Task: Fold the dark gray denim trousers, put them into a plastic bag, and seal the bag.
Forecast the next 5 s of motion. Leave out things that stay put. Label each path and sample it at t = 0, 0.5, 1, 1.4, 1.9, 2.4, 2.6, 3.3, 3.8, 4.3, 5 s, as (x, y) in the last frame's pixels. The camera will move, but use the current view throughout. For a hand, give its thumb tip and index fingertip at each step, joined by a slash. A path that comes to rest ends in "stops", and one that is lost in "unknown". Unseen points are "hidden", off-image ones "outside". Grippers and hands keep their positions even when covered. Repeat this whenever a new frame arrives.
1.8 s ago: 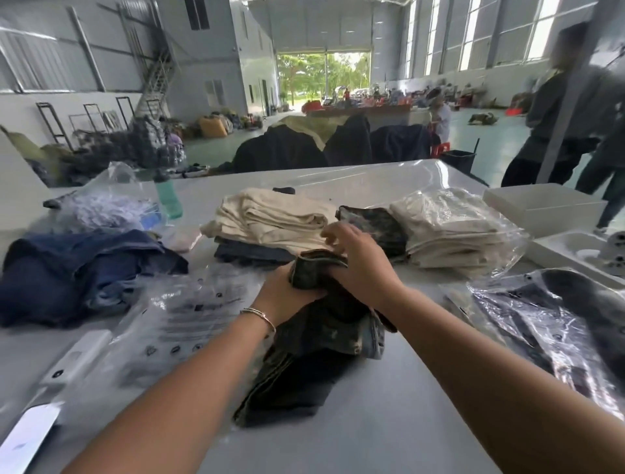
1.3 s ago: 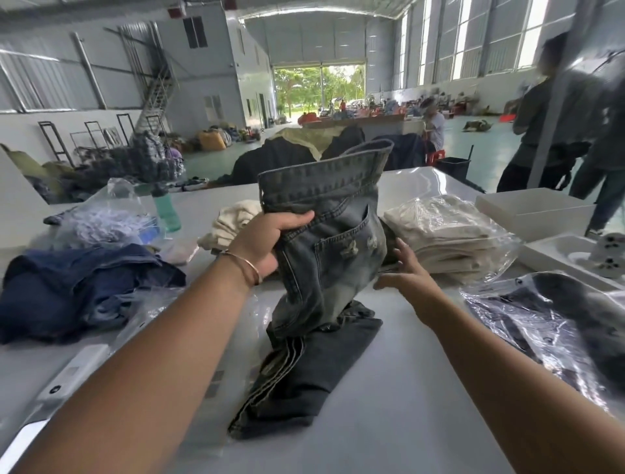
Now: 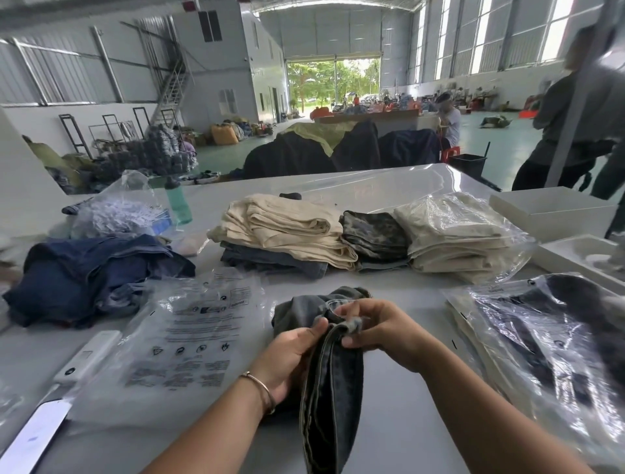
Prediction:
dark gray denim trousers: (324, 357) (326, 369) (309, 393) (253, 382) (225, 357) (326, 270) (310, 231) (283, 348) (286, 301) (268, 293) (261, 348)
left hand: (330, 322)/(342, 338) (318, 340)/(332, 343) (286, 389)/(298, 379) (113, 388)/(136, 361) (50, 339)/(56, 328) (192, 273)/(193, 259) (159, 250)/(156, 241) (141, 355)/(155, 342) (110, 282)/(120, 277) (91, 319)/(101, 311) (84, 386)/(96, 384)
right hand: (345, 346)/(345, 324) (329, 347)/(337, 339) (333, 389)/(322, 366) (247, 397)/(218, 371) (276, 355)/(275, 354) (385, 197)/(401, 194) (349, 177)/(356, 178) (275, 316)/(300, 318) (343, 260)/(336, 260) (333, 286)/(329, 280) (329, 389)/(315, 376)

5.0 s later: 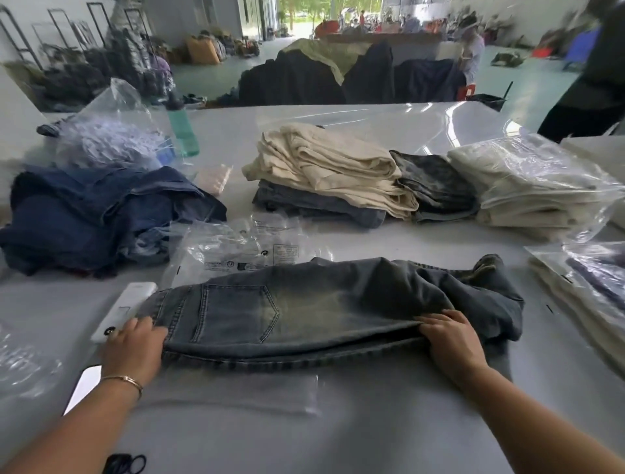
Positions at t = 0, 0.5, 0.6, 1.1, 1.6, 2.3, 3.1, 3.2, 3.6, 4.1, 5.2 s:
dark gray denim trousers: (347, 311) (344, 316) (338, 317) (336, 319) (361, 319) (381, 329) (413, 331) (408, 332) (447, 326) (433, 337) (499, 346)
left hand: (137, 351)/(150, 347) (143, 345)/(158, 338) (148, 349)/(161, 340) (408, 340)/(399, 290) (412, 351)/(409, 328) (413, 352)/(429, 333) (537, 306)/(528, 286) (506, 290)/(506, 285) (491, 243)/(500, 239) (457, 232)/(437, 257) outside
right hand: (429, 356)/(415, 342) (417, 353)/(405, 340) (424, 339)/(412, 329) (413, 318)/(425, 299) (489, 349)/(488, 291) (573, 313)/(564, 316) (570, 345)/(571, 329) (549, 361)/(554, 362) (562, 322)/(549, 316) (532, 350)/(517, 367) outside

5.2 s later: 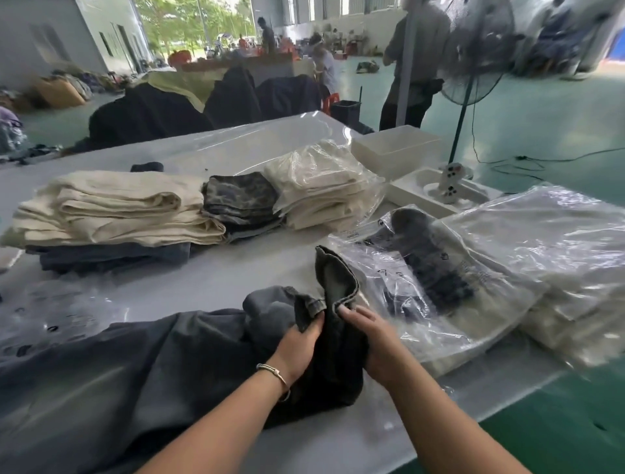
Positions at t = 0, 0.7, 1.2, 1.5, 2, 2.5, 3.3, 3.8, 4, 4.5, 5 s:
dark gray denim trousers: (176, 376) (221, 370) (243, 371) (246, 379) (257, 373) (253, 379) (241, 328) (254, 311) (246, 309) (247, 310) (303, 332)
left hand: (324, 310)/(336, 316) (389, 351)/(394, 308) (383, 371)/(400, 322) (410, 354)/(415, 331) (440, 365)/(435, 356) (450, 373)/(442, 347) (435, 289)/(385, 266) (391, 259)/(389, 260) (394, 269)/(400, 277) (393, 276)/(412, 274) (349, 230)/(339, 226)
right hand: (335, 310)/(327, 313) (394, 303)/(395, 308) (422, 389)/(412, 320) (426, 313)/(424, 322) (423, 389)/(416, 388) (433, 355)/(430, 363) (401, 369)/(389, 308) (388, 357)/(388, 323) (387, 359)/(387, 325) (416, 369)/(398, 321) (422, 318)/(422, 270)

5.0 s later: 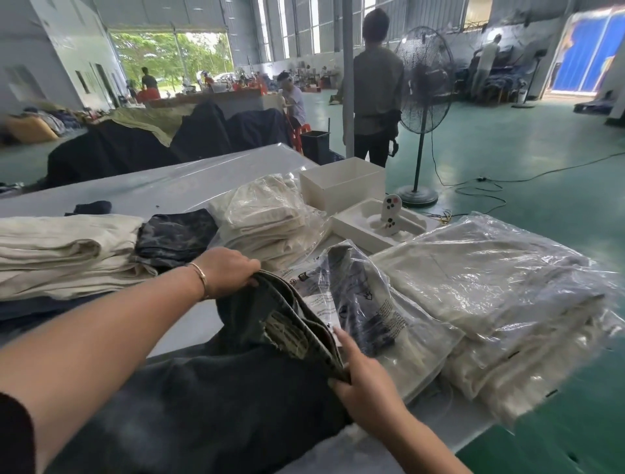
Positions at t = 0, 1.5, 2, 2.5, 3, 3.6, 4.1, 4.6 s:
dark gray denim trousers: (190, 406) (206, 339) (150, 379) (112, 404) (118, 406) (105, 412) hidden hidden
left hand: (260, 278)/(252, 273) (258, 252)/(252, 228) (254, 335)/(247, 315) (196, 422)/(180, 408) outside/(120, 467) outside unknown
right hand: (328, 376)/(331, 320) (322, 325)/(316, 321) (320, 310)/(321, 309) (308, 298)/(314, 304) (314, 300)/(314, 303) (328, 311)/(323, 306) unknown

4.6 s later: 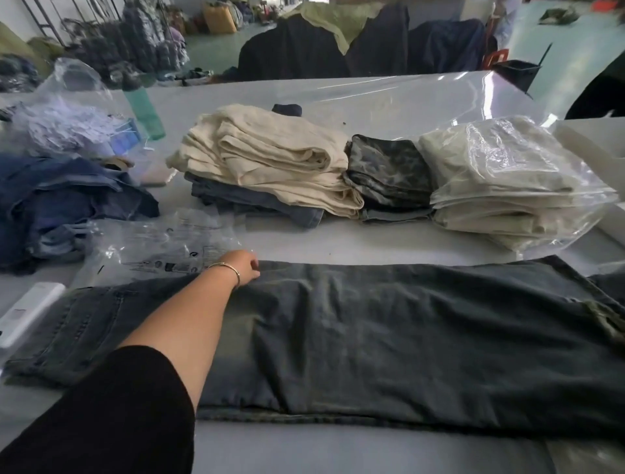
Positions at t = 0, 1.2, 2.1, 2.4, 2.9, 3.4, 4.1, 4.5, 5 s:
dark gray denim trousers: hidden hidden (385, 330) (340, 340) (276, 337) (243, 337) (238, 341) (234, 337) (227, 338)

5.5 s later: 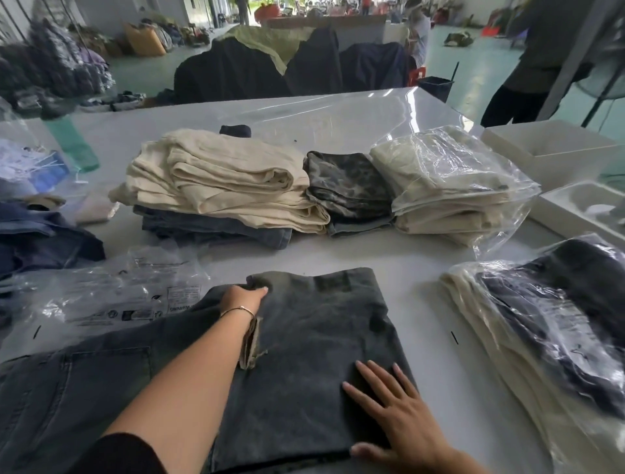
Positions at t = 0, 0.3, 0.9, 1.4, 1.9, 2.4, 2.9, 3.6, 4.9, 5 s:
dark gray denim trousers: (229, 376) (239, 369) (220, 383) (229, 397) (212, 398) (223, 394) (221, 394) (230, 392) (329, 369) (328, 369)
left hand: (266, 288)/(249, 296) (239, 292)/(233, 304) (230, 388)/(214, 412) (232, 392)/(213, 409) (230, 401)/(213, 401) outside (5, 434)/outside outside (288, 421)/(257, 373) (281, 415)/(254, 374)
right hand: (350, 444)/(348, 389) (380, 416)/(363, 410) (378, 441)/(363, 421) outside/(381, 451) (382, 440)/(359, 410) (357, 416)/(375, 426) (322, 412)/(325, 411) (245, 410)/(238, 383) (385, 333)/(378, 322) (384, 330)/(381, 319)

